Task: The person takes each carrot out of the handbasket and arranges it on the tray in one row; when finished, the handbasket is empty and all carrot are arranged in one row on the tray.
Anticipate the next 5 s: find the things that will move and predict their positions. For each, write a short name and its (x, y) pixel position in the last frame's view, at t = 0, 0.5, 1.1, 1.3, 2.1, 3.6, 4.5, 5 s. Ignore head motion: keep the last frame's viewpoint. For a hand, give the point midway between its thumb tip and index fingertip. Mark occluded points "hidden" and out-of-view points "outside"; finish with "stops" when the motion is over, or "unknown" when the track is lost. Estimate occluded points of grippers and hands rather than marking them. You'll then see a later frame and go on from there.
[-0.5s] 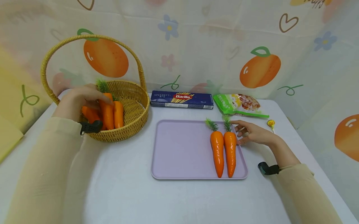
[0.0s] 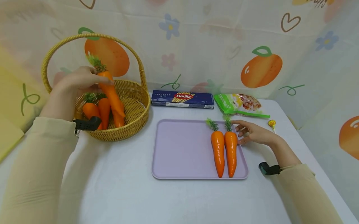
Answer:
orange toy carrot: (112, 93) (123, 89) (145, 104) (150, 109) (173, 128) (199, 157) (205, 151) (203, 152)
left hand: (105, 82) (117, 74) (137, 89) (144, 95) (167, 111) (195, 140) (201, 135) (199, 138)

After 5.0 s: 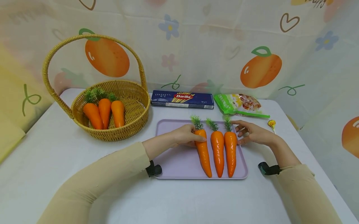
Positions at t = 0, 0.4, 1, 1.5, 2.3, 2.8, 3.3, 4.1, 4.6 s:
left hand: (199, 138) (200, 140) (199, 140) (196, 137) (193, 126) (186, 115) (170, 101) (145, 86) (137, 82)

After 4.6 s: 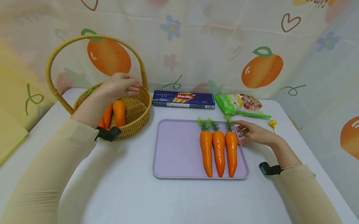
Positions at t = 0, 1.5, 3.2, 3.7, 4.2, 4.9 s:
orange toy carrot: (120, 115) (120, 115) hidden hidden (126, 114) (127, 113)
left hand: (138, 82) (126, 90) unknown

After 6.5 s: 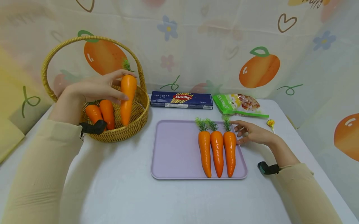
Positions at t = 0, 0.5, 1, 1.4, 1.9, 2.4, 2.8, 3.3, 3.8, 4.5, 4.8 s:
orange toy carrot: (127, 98) (145, 110) (158, 121) (167, 129) (176, 136) (188, 144) (190, 147) (192, 149) (192, 150) stops
left hand: (130, 89) (147, 100) (162, 110) (170, 118) (178, 126) (189, 132) (192, 134) (193, 137) stops

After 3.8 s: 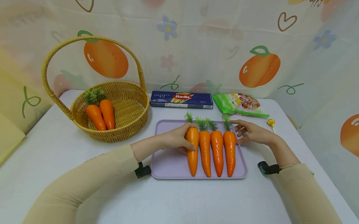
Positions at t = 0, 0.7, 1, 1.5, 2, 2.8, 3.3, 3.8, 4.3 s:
left hand: (194, 138) (194, 139) (193, 138) (191, 135) (190, 130) (174, 111) (153, 91) (135, 76) (124, 73)

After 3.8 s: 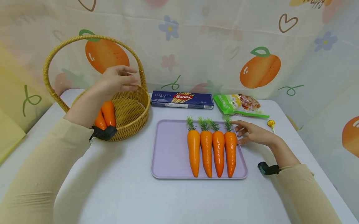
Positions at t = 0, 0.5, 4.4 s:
left hand: (136, 76) (125, 72) (115, 104)

